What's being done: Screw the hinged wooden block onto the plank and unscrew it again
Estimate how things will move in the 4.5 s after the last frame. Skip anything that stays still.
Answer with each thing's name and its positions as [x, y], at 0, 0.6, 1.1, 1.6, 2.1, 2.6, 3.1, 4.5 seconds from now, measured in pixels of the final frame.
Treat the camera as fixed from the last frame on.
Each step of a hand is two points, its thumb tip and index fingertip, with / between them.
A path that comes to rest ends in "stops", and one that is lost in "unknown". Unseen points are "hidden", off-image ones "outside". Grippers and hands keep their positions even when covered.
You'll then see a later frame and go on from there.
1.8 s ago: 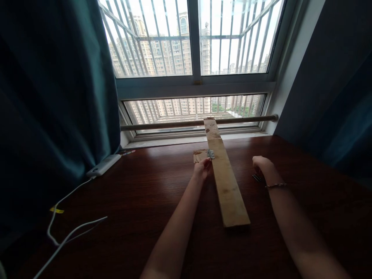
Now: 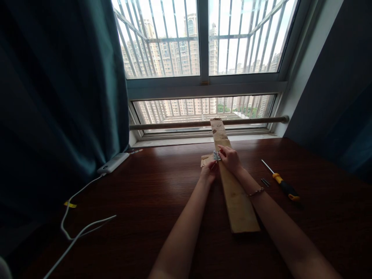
right hand: [221, 153]/[218, 146] [226, 152]/[224, 150] [218, 150]/[215, 151] [218, 151]/[216, 152] [216, 152]/[215, 153] [215, 154]/[213, 150] [216, 155]/[221, 148] [221, 153]/[216, 149]

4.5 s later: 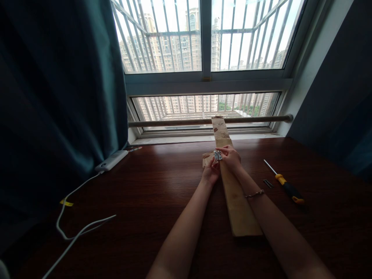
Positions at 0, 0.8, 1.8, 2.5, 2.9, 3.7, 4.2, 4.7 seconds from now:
yellow and black screwdriver: [284, 182] [284, 182] [282, 181] [254, 181] [238, 208] [177, 135] [179, 138] [187, 138]
left hand: [215, 157]/[218, 157] [214, 159]/[219, 160] [213, 176]/[213, 176] [223, 186]/[223, 174] [231, 200]/[236, 195] [187, 130]/[188, 136] [189, 132]/[186, 134] [199, 131]/[197, 134]
right hand: [222, 152]/[217, 148] [225, 150]/[222, 145] [280, 177]/[286, 177] [255, 179]/[249, 182] [239, 201]/[230, 204] [216, 167]/[215, 141] [215, 165]/[213, 143] [215, 163]/[214, 148]

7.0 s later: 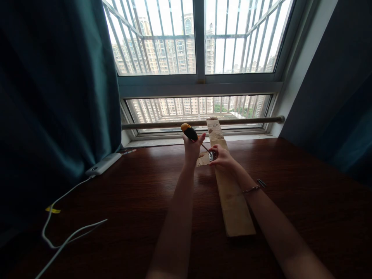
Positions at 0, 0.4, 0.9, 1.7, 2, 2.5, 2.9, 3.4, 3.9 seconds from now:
left hand: [204, 134]/[196, 135] [205, 138]/[199, 138] [209, 136]/[200, 135] [208, 136]/[198, 132] [206, 137]/[198, 134] [207, 136]/[196, 131] [205, 138]/[196, 135] [207, 140]/[200, 132] [195, 135]/[189, 128]

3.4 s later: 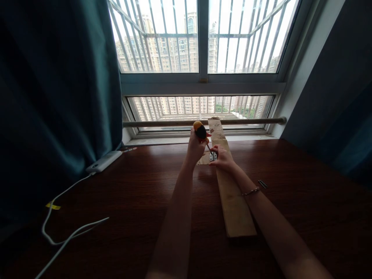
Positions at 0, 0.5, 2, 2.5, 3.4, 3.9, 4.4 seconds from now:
yellow and black screwdriver: [203, 136] [191, 133] [204, 134] [204, 134] [206, 136] [205, 137] [201, 135]
left hand: [210, 140]/[203, 131] [197, 135]/[191, 127] [211, 137]/[205, 129] [211, 138]/[205, 130] [213, 139]/[205, 132] [214, 136]/[205, 133] [210, 135]/[200, 130]
right hand: [210, 165]/[210, 150] [211, 164]/[211, 147] [226, 154]/[224, 147] stops

